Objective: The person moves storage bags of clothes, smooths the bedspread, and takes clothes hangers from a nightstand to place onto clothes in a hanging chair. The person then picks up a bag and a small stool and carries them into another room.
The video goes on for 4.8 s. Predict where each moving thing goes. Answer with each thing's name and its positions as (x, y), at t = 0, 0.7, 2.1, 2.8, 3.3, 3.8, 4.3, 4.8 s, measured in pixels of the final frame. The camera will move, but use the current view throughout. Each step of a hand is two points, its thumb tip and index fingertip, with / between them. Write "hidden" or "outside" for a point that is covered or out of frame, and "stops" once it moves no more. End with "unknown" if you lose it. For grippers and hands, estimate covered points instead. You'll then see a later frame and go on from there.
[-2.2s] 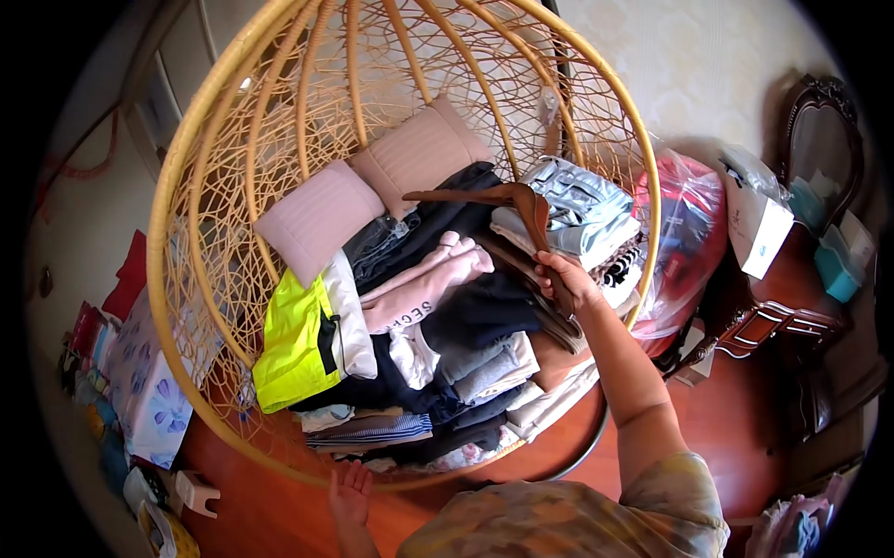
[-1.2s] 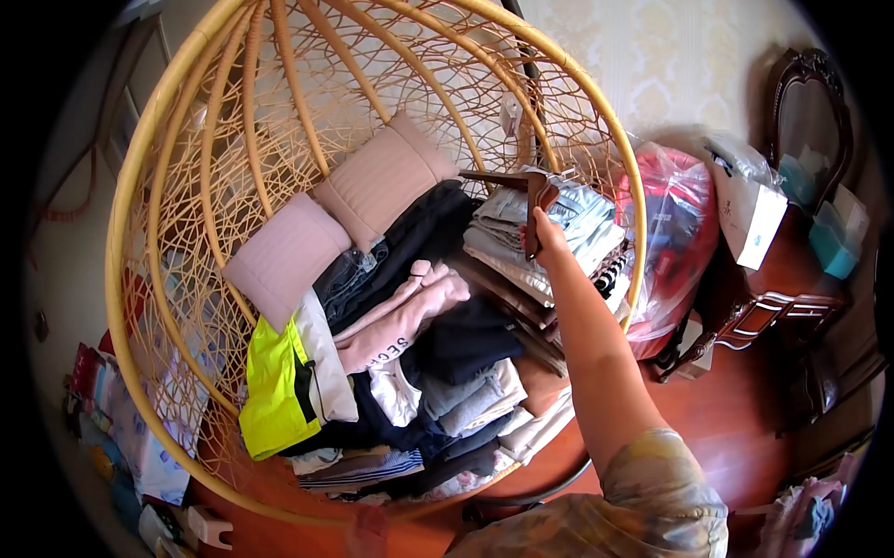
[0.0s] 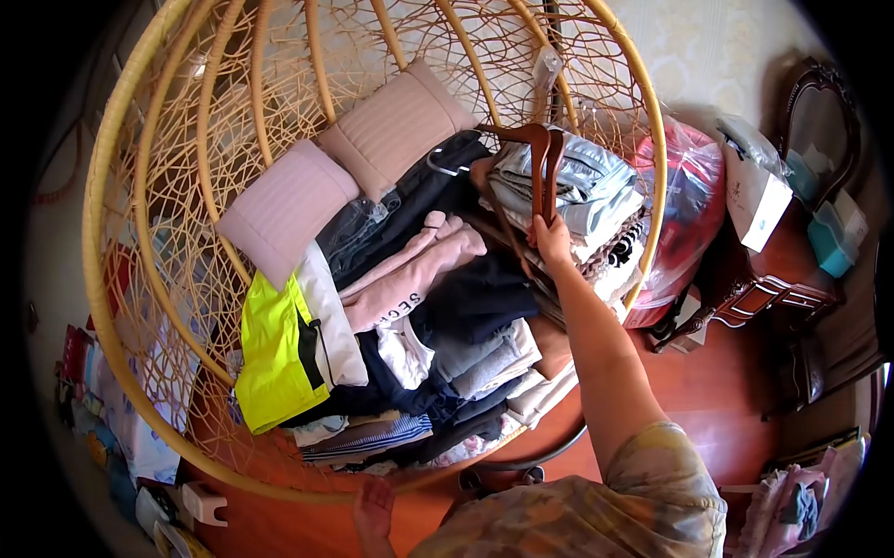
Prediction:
bunch of wooden clothes hangers: (531, 160) (491, 182) (474, 210) (489, 176) (486, 176) (479, 183) (477, 197) (477, 197)
left hand: (359, 490)/(370, 482) (354, 495)/(366, 489) (368, 502)/(379, 496) (366, 490)/(374, 486) (360, 488)/(367, 485) (361, 490)/(367, 490) (364, 494)/(372, 489) (362, 513)/(368, 513)
right hand: (536, 217)/(538, 220) (528, 245)/(534, 223) (506, 265)/(520, 267) (509, 243)/(514, 245) (470, 220)/(477, 219) (456, 244)/(482, 210) (465, 273)/(466, 254) (473, 513)/(471, 505)

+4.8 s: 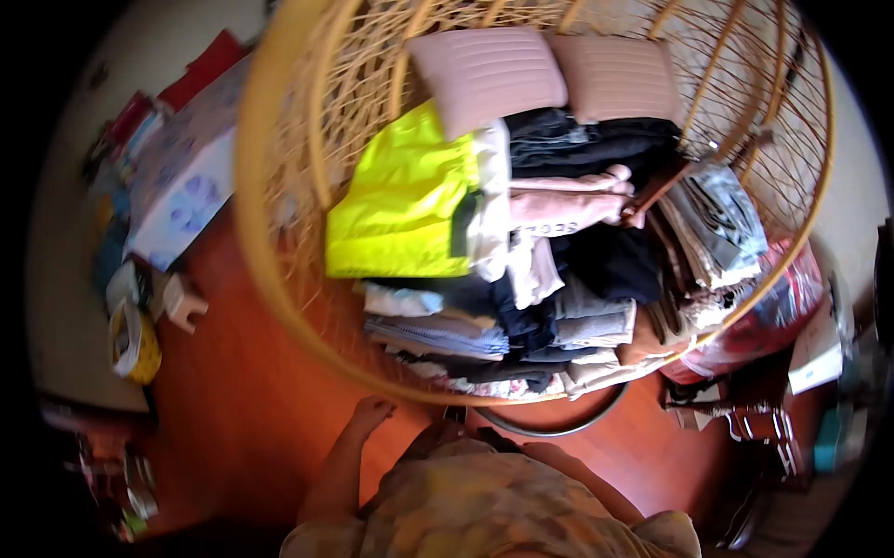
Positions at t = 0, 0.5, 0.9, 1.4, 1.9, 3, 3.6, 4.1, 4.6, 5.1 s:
white tote bag with blue handles: hidden (288, 200) (288, 200) (288, 200) (288, 200) (288, 200) (288, 200) (265, 190) (196, 162) (165, 181)
left hand: (389, 404)/(393, 406) (361, 508)/(363, 511) (325, 527)/(331, 531) (256, 513)/(260, 513) (194, 435)/(197, 433) (160, 263)/(163, 263) (194, 228)/(197, 226) (194, 226)/(197, 224) (178, 216)/(179, 222) (141, 241)/(141, 242)
right hand: (519, 457)/(514, 448) (501, 475)/(497, 459) (394, 480)/(388, 468) (295, 409)/(297, 400) (240, 332)/(246, 329) (212, 244)/(218, 242) (246, 222)/(251, 221) (247, 205)/(248, 206) (183, 167)/(186, 165) (153, 192)/(153, 190)

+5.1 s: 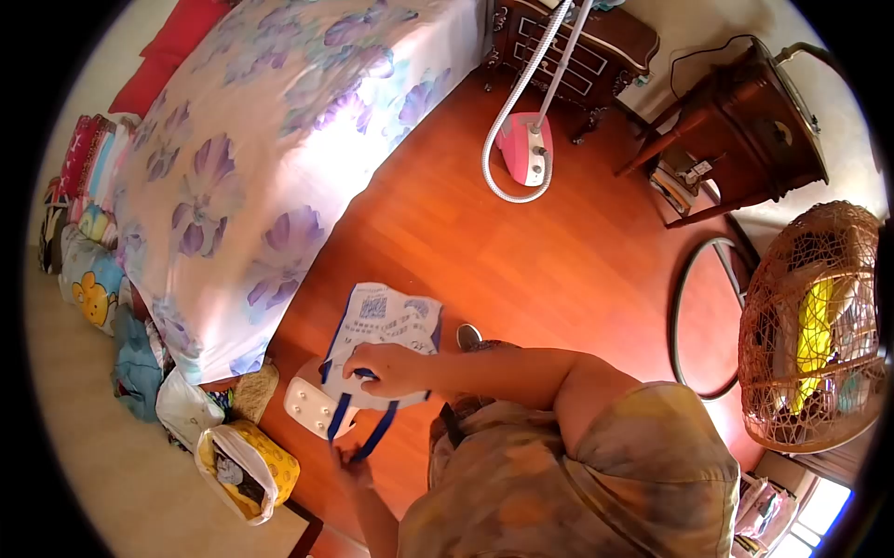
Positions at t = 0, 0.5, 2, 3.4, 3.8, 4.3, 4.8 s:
white tote bag with blue handles: (384, 335) (413, 514) (406, 501) outside outside outside outside
small beige plastic stool: (316, 402) (316, 402) (320, 398) (275, 512) outside outside outside
left hand: (332, 450)/(337, 452) outside (422, 543)/(423, 543) outside outside outside outside
right hand: (369, 384)/(353, 374) (450, 459)/(442, 448) (318, 373)/(326, 374) (253, 522)/(265, 515) outside outside outside

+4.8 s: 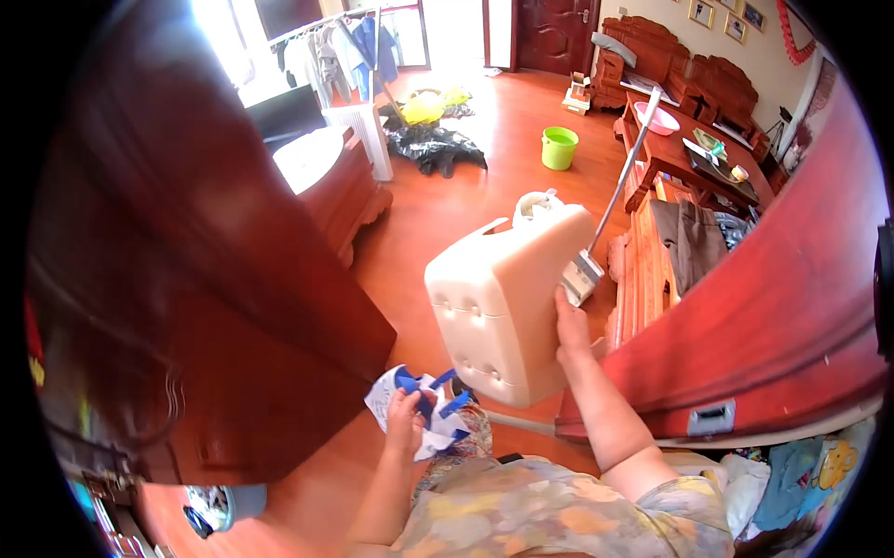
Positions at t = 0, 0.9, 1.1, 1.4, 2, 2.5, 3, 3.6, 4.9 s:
white tote bag with blue handles: (419, 413) (434, 162) (430, 130) (424, 113) (441, 79) (471, 58) (477, 59) (457, 45) (461, 42)
small beige plastic stool: (506, 300) (522, 143) (519, 122) (522, 109) (551, 101) (554, 74) (546, 67) (535, 52) (494, 44)
left hand: (415, 394)/(417, 386) (402, 153)/(404, 153) (408, 124)/(409, 123) (414, 107)/(413, 107) (431, 75)/(431, 75) (455, 53)/(455, 54) (464, 57)/(464, 58) (444, 39)/(440, 43) (480, 46)/(484, 46)
right hand: (559, 291)/(544, 299) (549, 135)/(542, 147) (542, 113)/(535, 125) (540, 97)/(537, 109) (564, 88)/(564, 99) (565, 65)/(564, 74) (554, 58)/(555, 66) (542, 43)/(542, 50) (500, 40)/(497, 44)

